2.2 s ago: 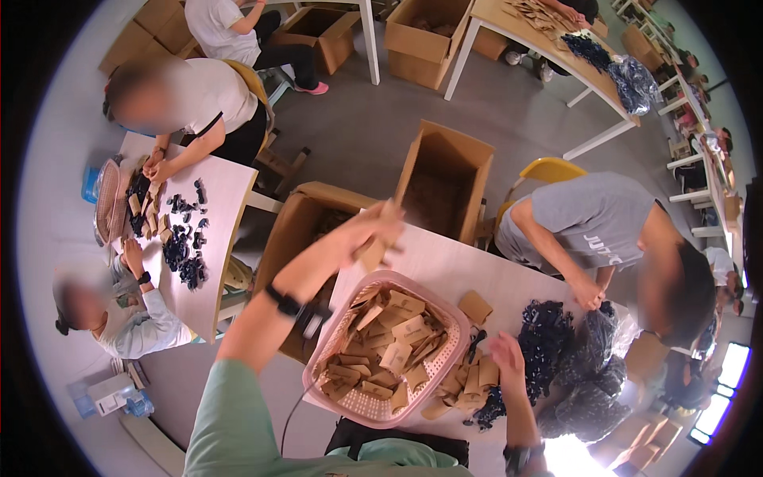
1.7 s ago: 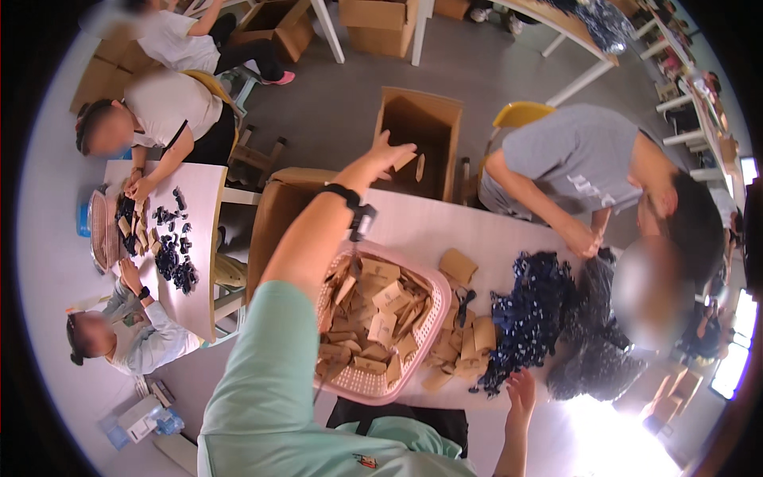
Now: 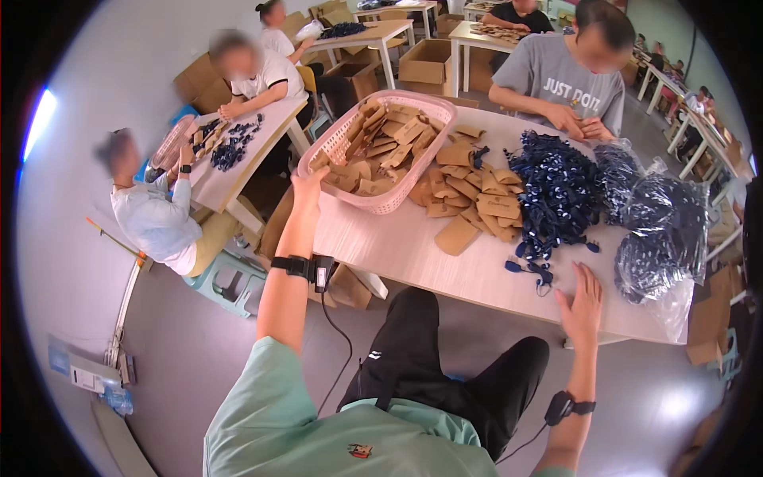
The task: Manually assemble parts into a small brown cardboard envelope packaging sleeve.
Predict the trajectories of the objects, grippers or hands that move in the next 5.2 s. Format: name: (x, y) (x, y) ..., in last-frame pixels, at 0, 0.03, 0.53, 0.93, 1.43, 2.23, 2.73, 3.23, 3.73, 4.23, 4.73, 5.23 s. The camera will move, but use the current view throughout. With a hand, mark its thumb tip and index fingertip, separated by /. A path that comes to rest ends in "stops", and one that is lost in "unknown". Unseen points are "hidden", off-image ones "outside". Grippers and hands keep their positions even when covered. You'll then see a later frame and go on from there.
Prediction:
pink perforated plastic basket: (377, 150) (378, 150) (415, 133) (472, 108) (469, 135) (473, 141) (491, 136) (449, 127) (329, 210) (341, 197) (356, 157) (356, 157)
heap of brown cardboard sleeves: (377, 150) (378, 150) (414, 134) (484, 148) (475, 190) stops
left hand: (316, 169)/(296, 160) (320, 170)/(304, 158) (367, 129)/(353, 105) (459, 140)/(444, 104) (426, 190)/(399, 157) (408, 212)/(406, 195) (457, 264)/(458, 245) (433, 262)/(428, 242) (251, 282)/(265, 253) (283, 242)/(277, 220) (294, 198)/(267, 189) (479, 288)/(494, 267)
right hand: (565, 292)/(582, 262) (564, 293)/(581, 263) (536, 293)/(556, 262) (441, 235)/(457, 196) (479, 207)/(481, 194) (473, 206)/(472, 192) (502, 198)/(505, 182) (454, 221)/(457, 205) (345, 290)/(334, 274) (366, 296)/(353, 272) (450, 256)/(445, 235) (518, 275)/(522, 261)

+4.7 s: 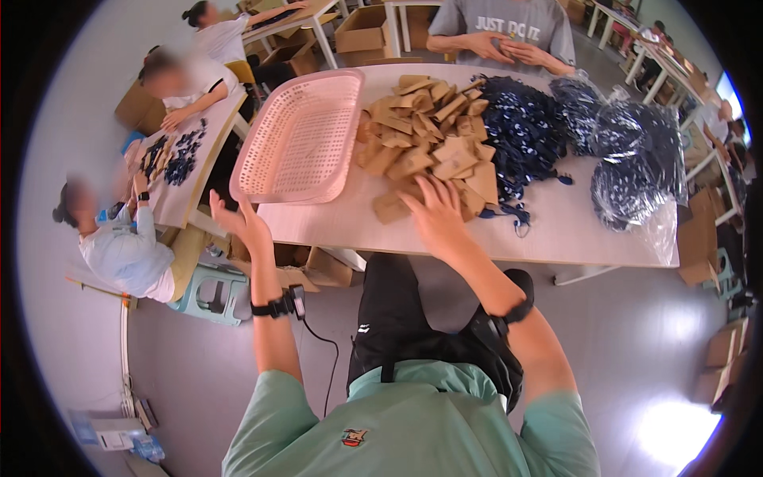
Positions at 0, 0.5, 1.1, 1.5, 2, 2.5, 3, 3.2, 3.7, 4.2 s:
brown cardboard pillow sleeve: hidden hidden hidden hidden (474, 202) (474, 220) (472, 207) (469, 211) (444, 272) (441, 318)
dark blue bundled cord: (510, 215) (510, 215) (513, 215) (569, 233) (546, 263) (538, 207) (537, 206) (547, 214) (504, 298) (462, 328)
left hand: (246, 195)/(218, 193) (453, 240)/(464, 216) (471, 193)/(463, 179) (472, 196)/(471, 173) (477, 210)/(481, 200) (485, 224)/(490, 215) (475, 211)/(488, 197) (472, 211)/(485, 194) (452, 261)/(459, 248) (457, 321)/(466, 307)
right hand: (417, 214)/(406, 194) (491, 220)/(492, 205) (525, 223)/(528, 211) (581, 228)/(579, 222) (563, 257)/(561, 242) (530, 209)/(530, 201) (542, 210)/(537, 199) (549, 216)/(544, 206) (527, 284)/(515, 281) (478, 311)/(464, 316)

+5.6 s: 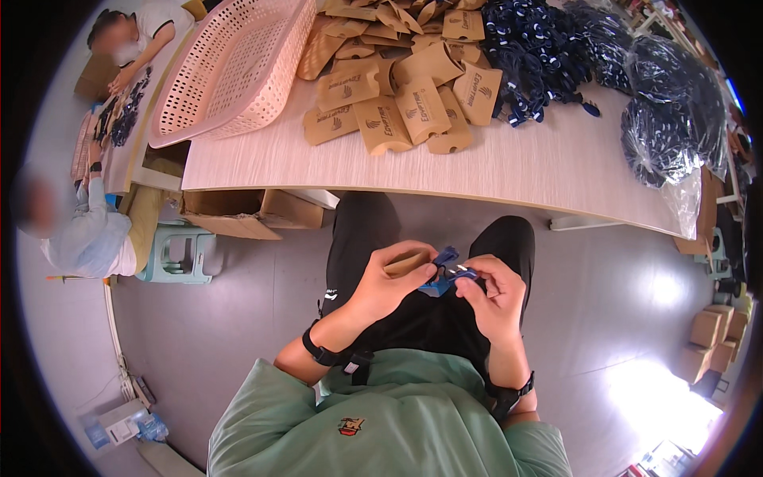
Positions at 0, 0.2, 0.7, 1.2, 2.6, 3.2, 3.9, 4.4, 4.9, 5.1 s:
brown cardboard pillow sleeve: (407, 264) (414, 273) (433, 289) (427, 289) (444, 303) (444, 309) (439, 304) (443, 309) (442, 313) (441, 317)
dark blue bundled cord: (446, 272) (452, 272) (469, 284) (466, 287) (491, 290) (486, 286) (484, 285) (478, 287) (475, 287) (465, 291)
left hand: (433, 269)/(437, 259) (441, 278)/(444, 266) (455, 292)/(464, 279) (453, 298)/(458, 278) (469, 315)/(473, 306) (463, 317)/(477, 311) (457, 310)/(471, 307) (454, 312)/(471, 313) (454, 320)/(469, 321) (458, 331)/(469, 323)
right hand: (464, 281)/(470, 264) (456, 281)/(463, 268) (460, 283)/(455, 261) (459, 290)/(444, 260) (539, 254)/(508, 277) (530, 245)/(499, 269) (525, 252)/(489, 273) (502, 271)/(468, 282) (494, 272)/(464, 281) (476, 285)/(446, 286)

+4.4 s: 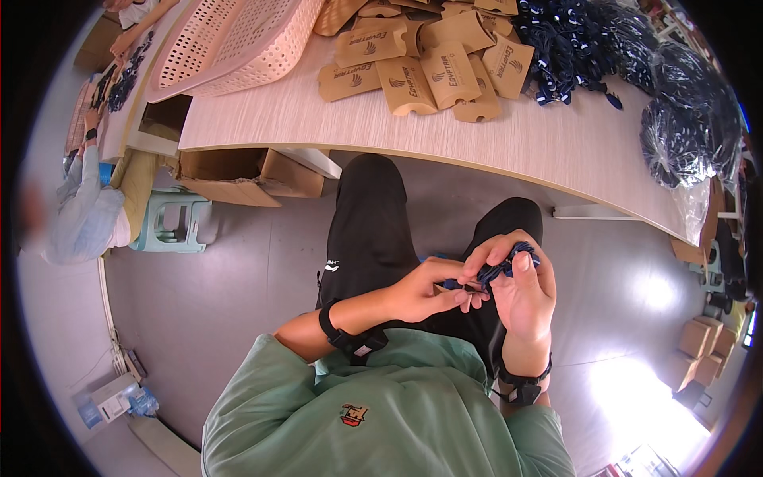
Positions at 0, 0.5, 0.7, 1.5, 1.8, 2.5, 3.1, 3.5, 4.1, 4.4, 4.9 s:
brown cardboard pillow sleeve: (455, 287) (454, 291) (452, 295) (450, 274) (455, 277) (453, 271) (501, 166) (495, 150) (505, 146) (503, 146) (515, 127)
dark blue bundled cord: (501, 266) (497, 265) (486, 269) (481, 264) (471, 262) (462, 261) (508, 166) (498, 148) (513, 141) (507, 140) (518, 126)
left hand: (468, 291)/(483, 293) (467, 299)/(481, 301) (469, 311)/(480, 304) (470, 289)/(478, 282) (480, 287)/(476, 279) (475, 285)/(481, 275) (525, 197)/(533, 178) (520, 173)/(530, 158) (523, 171)/(535, 147) (523, 169)/(536, 156) (530, 148)/(537, 118)
right hand: (528, 251)/(489, 259) (520, 251)/(485, 258) (500, 263)/(465, 263) (481, 262)/(455, 258) (481, 249)/(448, 248) (468, 260)/(449, 238) (521, 185)/(527, 167) (519, 162)/(519, 146) (534, 156)/(543, 146) (527, 155)/(531, 141) (525, 148)/(544, 124)

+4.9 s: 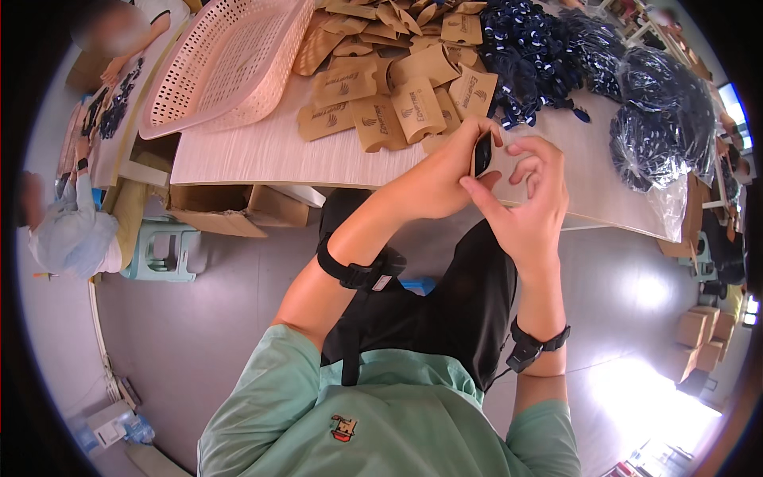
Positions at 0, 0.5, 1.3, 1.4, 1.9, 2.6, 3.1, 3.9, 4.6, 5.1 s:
brown cardboard pillow sleeve: (480, 155) (484, 146) (495, 147) (493, 148) (492, 150) (489, 154) (486, 273) (435, 303) (439, 324) (438, 315)
dark blue bundled cord: (483, 154) (489, 137) hidden hidden hidden hidden hidden hidden hidden hidden
left hand: (496, 173)/(501, 144) (489, 163)/(490, 136) (489, 166)/(491, 136) (487, 165)/(492, 133) (476, 146)/(495, 118) (492, 178)/(498, 137) (477, 284)/(486, 263) (435, 296)/(439, 296) (413, 313)/(409, 318) (413, 311)/(413, 307)
right hand: (488, 175)/(506, 151) (497, 150)/(495, 132) (505, 141)/(504, 131) (498, 143)/(496, 134) (503, 147)/(489, 135) (501, 167)/(524, 126) (455, 287)/(454, 233) (421, 307)/(415, 261) (437, 352)/(406, 317) (435, 345)/(409, 310)

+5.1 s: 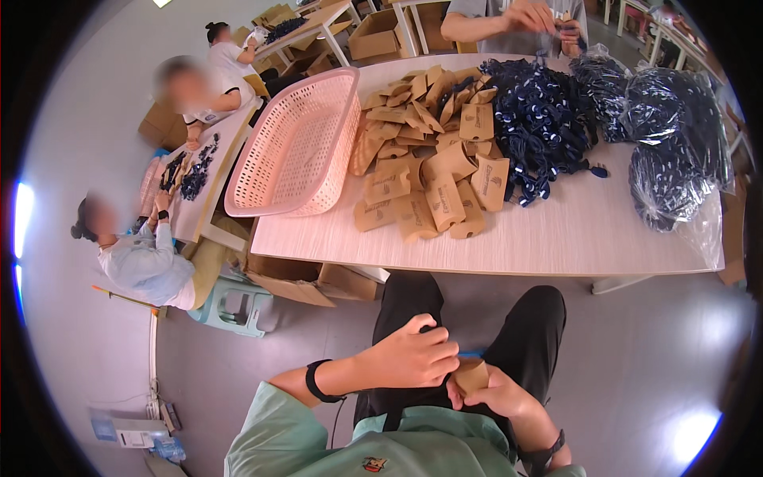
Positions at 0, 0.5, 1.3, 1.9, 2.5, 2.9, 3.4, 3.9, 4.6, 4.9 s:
brown cardboard pillow sleeve: (471, 376) (475, 349) (460, 346) (472, 351) (470, 354) (459, 333) (470, 338) (534, 297) (480, 322) (464, 336)
left hand: (446, 370)/(445, 366) (471, 374)/(484, 327) (450, 322)/(482, 333) (488, 349)/(492, 329) (480, 357)/(491, 337) (453, 318)/(478, 326) (476, 344)/(485, 313) (525, 333)/(548, 265) (477, 338)/(496, 317) (464, 334)/(479, 309)
right hand: (466, 402)/(445, 370) (468, 354)/(467, 315) (480, 337)/(482, 316) (499, 341)/(503, 337) (496, 345)/(502, 343) (483, 348)/(489, 344) (473, 350)/(466, 334) (544, 302)/(526, 294) (490, 340)/(514, 317) (480, 337)/(491, 326)

